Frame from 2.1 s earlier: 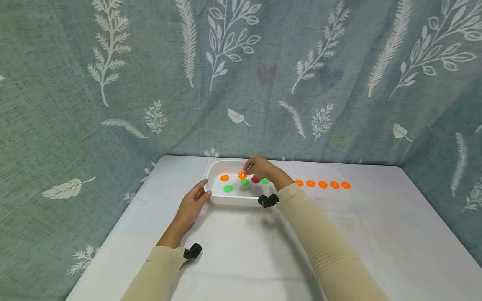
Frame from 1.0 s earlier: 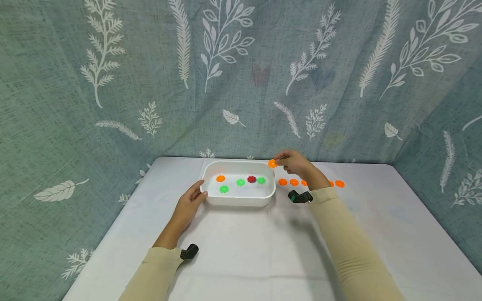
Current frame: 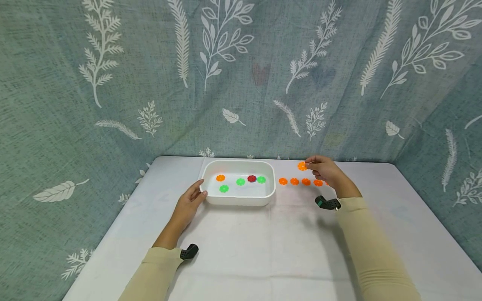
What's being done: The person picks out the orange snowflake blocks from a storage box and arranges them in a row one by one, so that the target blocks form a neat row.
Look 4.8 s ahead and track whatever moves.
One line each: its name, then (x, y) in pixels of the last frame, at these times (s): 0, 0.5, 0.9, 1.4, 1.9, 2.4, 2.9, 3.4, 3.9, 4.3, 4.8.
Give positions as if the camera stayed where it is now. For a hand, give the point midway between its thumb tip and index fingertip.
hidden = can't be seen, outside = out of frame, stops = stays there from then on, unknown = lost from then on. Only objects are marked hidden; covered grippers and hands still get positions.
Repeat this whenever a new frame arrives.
orange snowflake block: (303, 166) (318, 169) (331, 170) (341, 172) (350, 177) (352, 181) stops
right hand: (295, 163) (311, 167) (323, 168) (334, 170) (343, 175) (345, 179) (346, 181) (346, 179) (337, 170) (327, 165) (301, 162)

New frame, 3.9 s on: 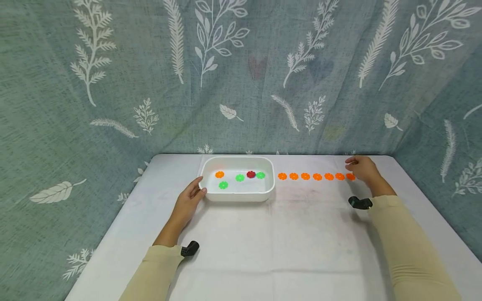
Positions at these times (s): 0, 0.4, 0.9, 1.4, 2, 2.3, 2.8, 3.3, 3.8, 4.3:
right hand: (336, 164) (325, 159) (299, 157) (275, 156) (249, 157) (238, 161) (222, 166) (209, 171) (212, 175) (211, 178)

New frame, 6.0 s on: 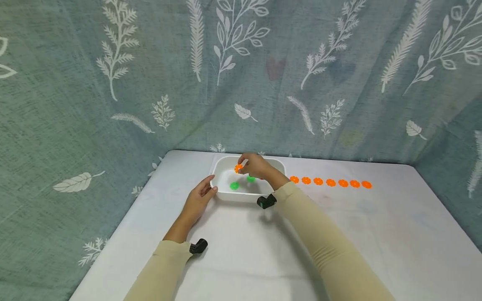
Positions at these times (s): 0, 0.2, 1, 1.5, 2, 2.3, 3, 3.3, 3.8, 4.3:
orange snowflake block: (239, 168) (244, 167) (276, 162) (297, 165) (317, 168) (327, 171) (351, 176) (361, 178) (374, 180) (379, 183)
right hand: (229, 169) (234, 167) (265, 161) (286, 164) (306, 167) (317, 171) (341, 174) (351, 176) (364, 179) (370, 182)

